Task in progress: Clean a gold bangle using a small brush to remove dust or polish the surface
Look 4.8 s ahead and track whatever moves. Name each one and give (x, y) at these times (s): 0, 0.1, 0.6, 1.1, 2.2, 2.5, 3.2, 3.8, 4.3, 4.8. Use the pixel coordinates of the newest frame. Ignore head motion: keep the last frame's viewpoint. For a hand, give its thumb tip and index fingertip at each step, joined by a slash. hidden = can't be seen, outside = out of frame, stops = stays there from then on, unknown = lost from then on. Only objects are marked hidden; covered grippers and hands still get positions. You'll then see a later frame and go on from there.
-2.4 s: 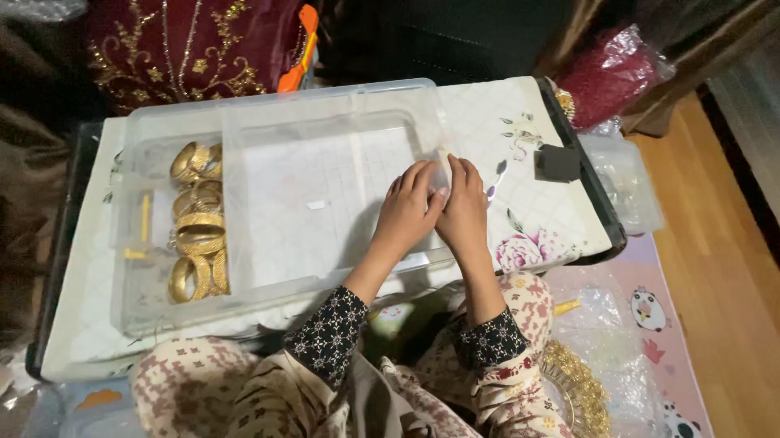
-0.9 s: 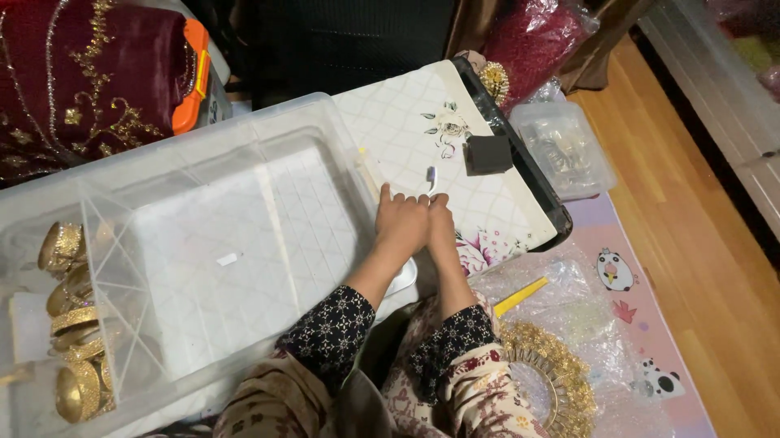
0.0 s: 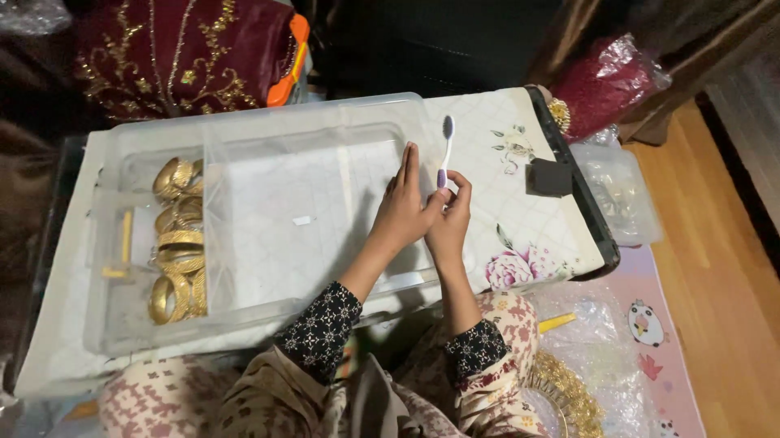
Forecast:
purple and white toothbrush: (441, 179) (418, 182) (336, 193) (308, 200) (310, 202) (310, 205) (311, 203) (312, 195) (400, 178) (431, 189)
wide textured gold bangle: (173, 178) (173, 178) (173, 178) (173, 178) (173, 178) (188, 163) (131, 167) outside (253, 219) (310, 197)
left hand: (444, 195)/(415, 147) (421, 197)/(389, 150) (331, 197)/(309, 162) (309, 198)/(293, 172) (275, 169)/(257, 148) (276, 173)/(265, 154) (247, 152)/(241, 144) (268, 138)/(267, 151) (352, 148)/(362, 133) (372, 169)/(381, 154)
right hand: (444, 192)/(449, 172) (419, 193)/(426, 175) (332, 192)/(334, 197) (301, 198)/(307, 203) (309, 204)/(308, 211) (310, 207)/(310, 212) (309, 206)/(309, 211) (312, 194)/(309, 198) (391, 173)/(389, 166) (433, 170)/(424, 197)

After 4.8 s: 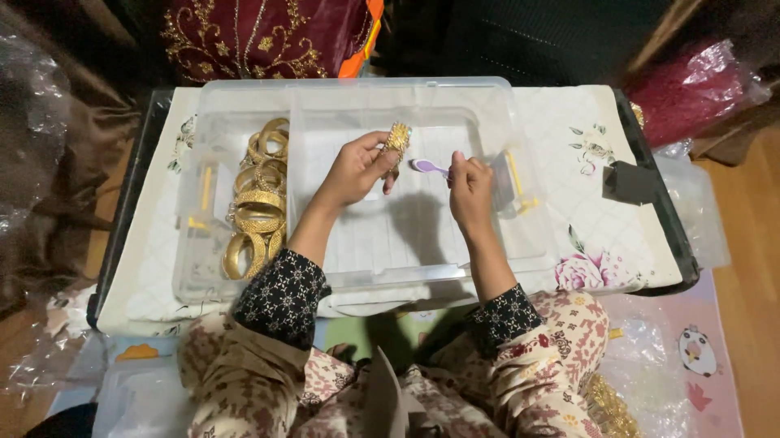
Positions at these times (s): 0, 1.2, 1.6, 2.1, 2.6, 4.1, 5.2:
left hand: (395, 154)/(403, 139) (387, 173)/(402, 159) (391, 173)/(406, 161) (393, 172)/(408, 161) (390, 173)/(405, 159) (391, 174)/(406, 162) (395, 174)/(404, 170)

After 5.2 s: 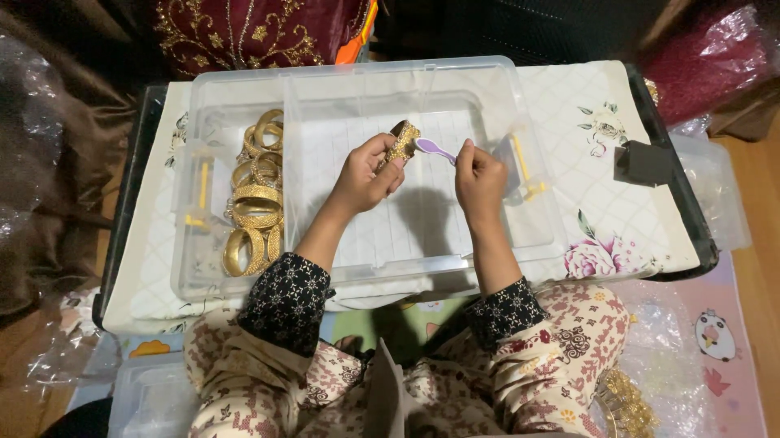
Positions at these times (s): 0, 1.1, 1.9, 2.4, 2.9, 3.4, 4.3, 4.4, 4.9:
left hand: (399, 160)/(408, 156) (405, 161)/(413, 147) (415, 171)/(414, 149) (414, 172)/(409, 154) (417, 176)/(411, 147) (415, 175)/(412, 148) stops

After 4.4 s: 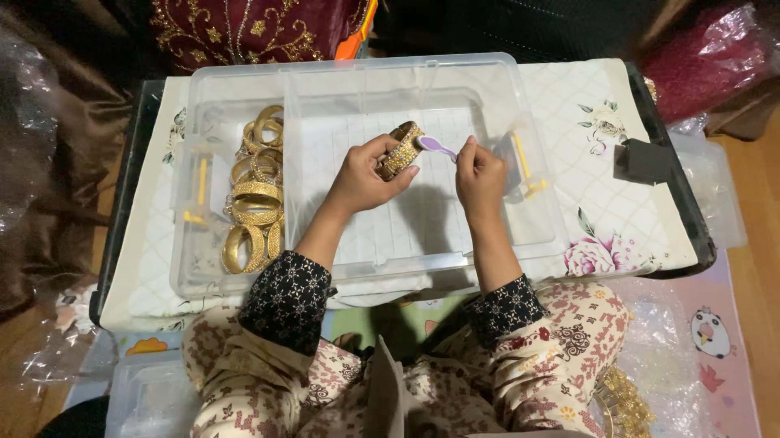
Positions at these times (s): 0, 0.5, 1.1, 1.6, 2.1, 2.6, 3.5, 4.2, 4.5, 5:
left hand: (414, 170)/(405, 158) (414, 170)/(413, 147) (415, 167)/(412, 143) (416, 168)/(412, 145) (415, 162)/(408, 147) (413, 162)/(411, 140) (384, 142)/(416, 131) (406, 170)/(420, 137) (408, 165)/(421, 134) (410, 168)/(422, 140)
right hand: (469, 140)/(462, 176) (467, 140)/(460, 174) (467, 139)/(460, 168) (459, 140)/(458, 173) (471, 141)/(463, 178) (472, 140)/(463, 178) (452, 140)/(459, 176) (468, 140)/(461, 171) (462, 139)/(458, 173) (470, 138)/(462, 171)

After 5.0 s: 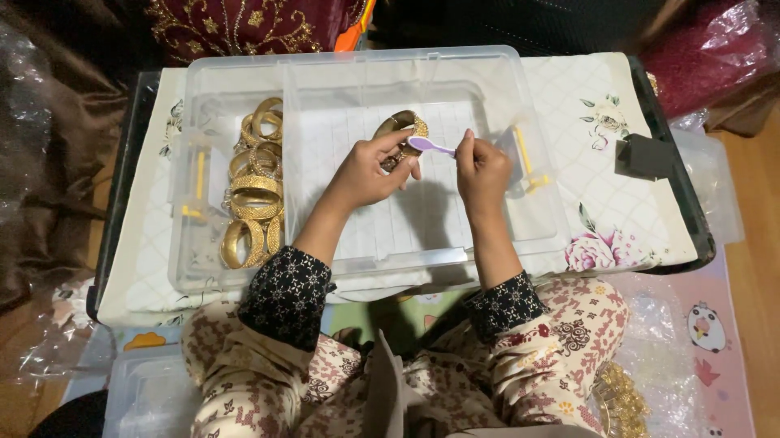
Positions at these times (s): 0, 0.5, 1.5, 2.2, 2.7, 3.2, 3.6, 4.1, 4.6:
left hand: (408, 162)/(421, 134) (410, 169)/(414, 132) (413, 171)/(414, 132) (415, 176)/(415, 134) (410, 165)/(413, 118) (406, 161)/(413, 123) stops

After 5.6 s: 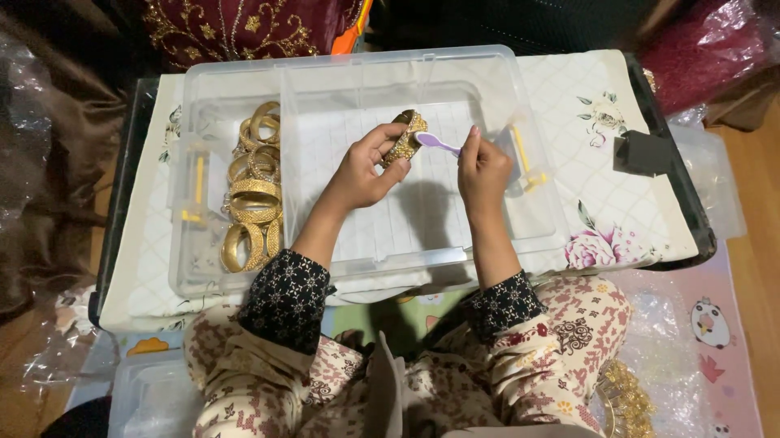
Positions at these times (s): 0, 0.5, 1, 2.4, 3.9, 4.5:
right hand: (475, 130)/(462, 166) (477, 130)/(461, 163) (468, 131)/(461, 163) (463, 133)/(459, 170) (458, 132)/(459, 168) (470, 131)/(461, 166)

